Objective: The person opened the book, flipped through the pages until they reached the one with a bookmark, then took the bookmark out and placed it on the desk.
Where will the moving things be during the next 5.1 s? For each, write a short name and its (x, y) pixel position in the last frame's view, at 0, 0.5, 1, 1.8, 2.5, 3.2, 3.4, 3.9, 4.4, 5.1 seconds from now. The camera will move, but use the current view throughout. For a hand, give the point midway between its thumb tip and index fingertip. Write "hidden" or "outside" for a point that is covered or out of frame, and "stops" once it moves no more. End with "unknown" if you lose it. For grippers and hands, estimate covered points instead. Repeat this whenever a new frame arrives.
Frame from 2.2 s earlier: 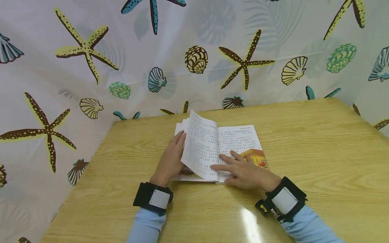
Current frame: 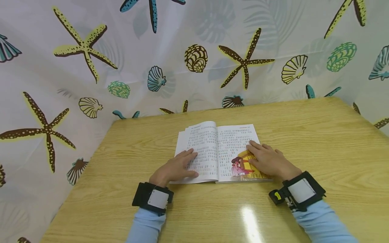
right hand: (246, 153) (253, 150) (252, 149) (240, 142) (217, 172) (217, 171) (219, 168) (244, 155) (252, 151) (256, 149)

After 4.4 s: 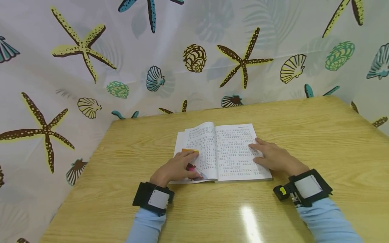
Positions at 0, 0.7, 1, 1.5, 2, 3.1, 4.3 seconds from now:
left hand: (200, 162) (200, 162) (200, 162) (200, 163) (200, 163) (193, 146) unknown
right hand: (251, 151) (255, 149) (255, 149) (255, 146) (254, 144) (217, 168) (238, 156)

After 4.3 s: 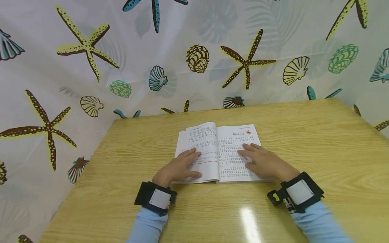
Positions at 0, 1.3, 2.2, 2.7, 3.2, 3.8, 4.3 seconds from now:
right hand: (240, 157) (258, 153) (252, 136) (217, 171) (217, 173) (218, 172) (222, 165)

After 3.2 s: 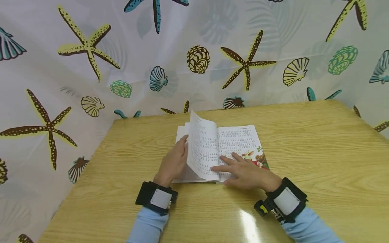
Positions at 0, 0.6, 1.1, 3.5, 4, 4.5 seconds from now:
left hand: (192, 140) (193, 136) (205, 161) (203, 161) (191, 139) (203, 156)
right hand: (217, 173) (218, 172) (222, 166) (215, 174) stops

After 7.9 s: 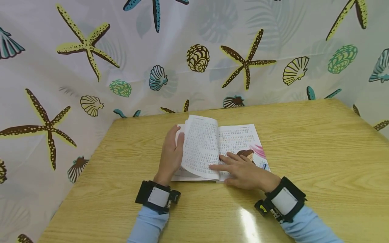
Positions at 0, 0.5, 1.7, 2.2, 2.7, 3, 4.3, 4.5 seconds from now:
left hand: (185, 130) (207, 160) stops
right hand: (217, 171) (216, 170) (253, 151) (255, 150) (254, 148) (249, 144) (215, 169) (215, 169)

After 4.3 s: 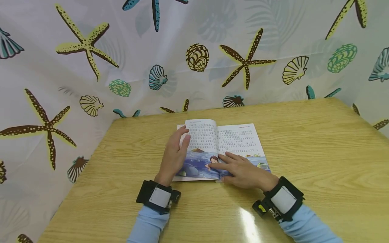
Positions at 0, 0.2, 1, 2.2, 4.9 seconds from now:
left hand: (192, 134) (204, 155) (205, 157) unknown
right hand: (214, 169) (215, 169) (246, 152) (254, 147) (220, 167)

